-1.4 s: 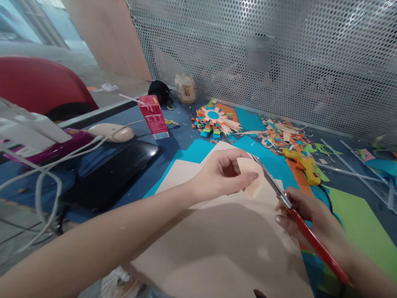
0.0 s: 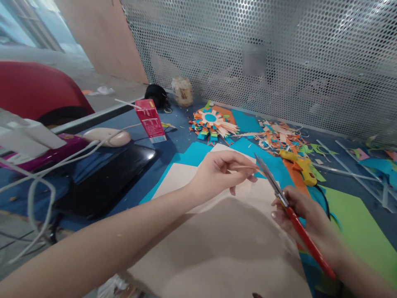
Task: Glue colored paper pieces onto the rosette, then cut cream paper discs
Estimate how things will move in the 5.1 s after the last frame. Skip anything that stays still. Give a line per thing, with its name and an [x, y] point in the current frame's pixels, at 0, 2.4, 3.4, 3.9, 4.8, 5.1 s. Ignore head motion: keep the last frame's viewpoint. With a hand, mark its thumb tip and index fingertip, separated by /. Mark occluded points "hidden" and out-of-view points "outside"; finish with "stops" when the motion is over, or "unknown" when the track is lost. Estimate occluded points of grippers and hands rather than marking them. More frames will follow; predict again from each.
scissors with red and yellow handles: [281, 197] [325, 186] [336, 187] [342, 188] [349, 185] [352, 183]
cream paper disc: [246, 168] [253, 201] [246, 187] [247, 196] [248, 216] [251, 244]
left hand: [255, 171]/[254, 171] [280, 211]/[273, 221] [261, 190]/[262, 199] unknown
right hand: [270, 211]/[281, 212] [324, 218]/[283, 198] unknown

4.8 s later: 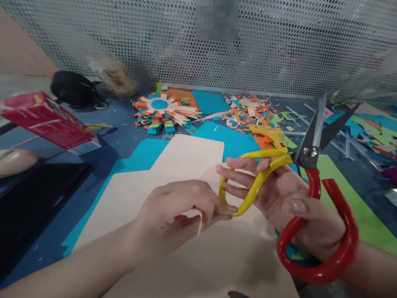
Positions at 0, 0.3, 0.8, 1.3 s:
scissors with red and yellow handles: [310, 154] [313, 151] [301, 153] hidden
cream paper disc: [200, 222] [209, 253] [223, 188] [223, 185]
left hand: [221, 210]/[200, 239] [231, 257]/[213, 269] [229, 188]/[235, 202] [231, 189]/[227, 179]
right hand: [290, 206]/[267, 171] [294, 204]/[277, 167] [253, 186]/[257, 171] unknown

